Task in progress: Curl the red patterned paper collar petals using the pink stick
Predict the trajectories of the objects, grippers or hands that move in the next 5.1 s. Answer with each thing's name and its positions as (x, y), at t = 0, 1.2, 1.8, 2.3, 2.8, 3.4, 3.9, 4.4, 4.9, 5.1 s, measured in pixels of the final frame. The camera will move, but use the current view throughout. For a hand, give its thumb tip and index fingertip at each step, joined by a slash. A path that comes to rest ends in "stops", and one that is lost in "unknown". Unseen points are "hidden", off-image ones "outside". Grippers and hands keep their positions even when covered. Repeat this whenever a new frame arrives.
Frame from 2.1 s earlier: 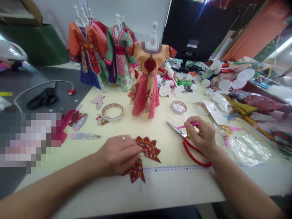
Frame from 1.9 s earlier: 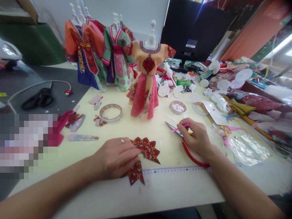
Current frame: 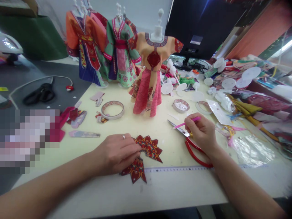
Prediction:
pink stick tool: (186, 123) (157, 135) (154, 137) (153, 137) (154, 137) (175, 124) (180, 137) (178, 136) (168, 128) (157, 134)
left hand: (137, 152)/(141, 151) (134, 155)/(128, 155) (135, 155)/(131, 156) (136, 156)/(134, 154) (136, 157)/(137, 153) (136, 156)/(135, 153) (136, 154)/(139, 150) (136, 153)/(139, 150) (135, 153)/(133, 154) (135, 153)/(129, 154)
right hand: (188, 120)/(188, 123) (157, 136)/(157, 135) (154, 140)/(153, 138) (153, 140)/(152, 138) (153, 139)/(153, 138) (174, 121)/(175, 125) (176, 133)/(183, 138) (175, 132)/(179, 137) (168, 128)/(167, 129) (157, 135)/(157, 132)

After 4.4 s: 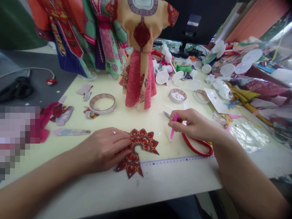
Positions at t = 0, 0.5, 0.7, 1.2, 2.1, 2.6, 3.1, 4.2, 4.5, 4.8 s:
pink stick tool: (173, 128) (162, 120) (151, 127) (149, 126) (153, 124) (165, 114) (169, 110) (166, 116) stops
left hand: (129, 149)/(132, 145) (128, 150)/(126, 150) (128, 149)/(122, 151) (128, 147)/(123, 147) (132, 151)/(128, 144) (130, 149)/(128, 142) (132, 153)/(137, 135) (129, 146)/(135, 136) stops
right hand: (170, 124)/(174, 129) (162, 120)/(162, 122) (151, 128)/(151, 126) (149, 127)/(150, 125) (153, 124)/(154, 124) (165, 113)/(166, 114) (170, 108)/(171, 110) (166, 114)/(166, 116) stops

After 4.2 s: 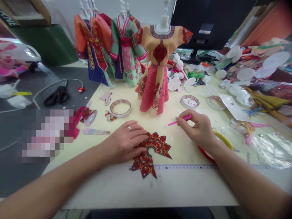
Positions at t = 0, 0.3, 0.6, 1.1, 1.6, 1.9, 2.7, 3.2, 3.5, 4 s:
pink stick tool: (179, 121) (179, 121) (178, 121) (178, 120) (169, 129) (168, 130) (164, 127) (153, 132) stops
red patterned paper collar: (150, 151) (150, 151) (150, 151) (150, 151) (150, 151) (150, 151) (149, 151) (149, 154) (149, 155) (149, 157)
left hand: (144, 148)/(150, 139) (144, 148)/(149, 140) (145, 147)/(149, 139) (144, 144)/(149, 138) (147, 142)/(150, 138) (147, 142)/(149, 143) (147, 140)/(147, 143) (152, 145)/(152, 147) (151, 145)/(154, 147) (152, 147)/(155, 151)
right hand: (179, 119)/(179, 121) (178, 120)/(178, 122) (178, 119)/(178, 121) (178, 118)/(179, 120) (172, 125)/(173, 129) (169, 127)/(171, 130) (166, 137)/(161, 134) (158, 147)/(155, 148) (158, 146)/(157, 150) (159, 148)/(158, 152)

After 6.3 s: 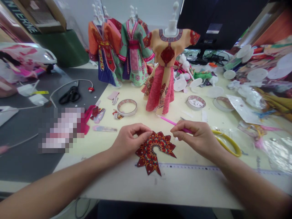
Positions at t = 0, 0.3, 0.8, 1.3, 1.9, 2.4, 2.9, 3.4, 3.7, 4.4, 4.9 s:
pink stick tool: (175, 124) (177, 122) (178, 117) (183, 116) (185, 115) (189, 110) (189, 113) (193, 107) (195, 107) (194, 109) (201, 102)
right hand: (173, 132)/(172, 134) (178, 129)/(179, 135) (178, 129)/(178, 133) (181, 129)/(190, 134) (180, 129)/(188, 133) (187, 123)/(187, 127) (183, 125)/(192, 131) (182, 124)/(193, 127) (184, 124)/(195, 128) (188, 122)/(192, 126) (188, 121)/(198, 124)

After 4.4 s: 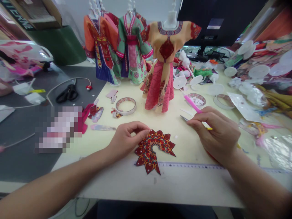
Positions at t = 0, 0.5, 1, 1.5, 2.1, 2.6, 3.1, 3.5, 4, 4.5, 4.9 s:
pink stick tool: (194, 106) (202, 100) (203, 99) (201, 102) (220, 92) (215, 95) (219, 102) (186, 131) (177, 140) (175, 140) (175, 140)
right hand: (187, 120)/(192, 124) (188, 119)/(198, 122) (187, 119)/(199, 122) (192, 118)/(194, 120) (198, 114)/(201, 111) (196, 116)/(200, 109) (201, 119)/(203, 108) (184, 137)/(181, 130) (177, 146)/(173, 141) (175, 146)/(170, 143) (176, 146)/(171, 143)

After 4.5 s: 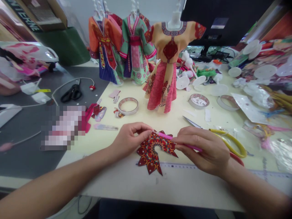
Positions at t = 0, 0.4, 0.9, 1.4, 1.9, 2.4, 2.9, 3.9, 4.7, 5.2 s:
pink stick tool: (178, 141) (178, 141) (187, 136) (181, 134) (178, 134) (177, 134) (176, 134) (183, 131) (186, 129) (186, 129)
left hand: (152, 132)/(154, 133) (152, 132)/(154, 133) (152, 133)/(154, 135) (158, 150)/(160, 148) (158, 152)/(161, 146) unknown
right hand: (178, 146)/(173, 143) (179, 147)/(174, 144) (185, 138)/(183, 139) (180, 134)/(180, 137) (177, 134)/(177, 137) (177, 135)/(176, 137) (175, 134)/(175, 136) (182, 130)/(184, 134) stops

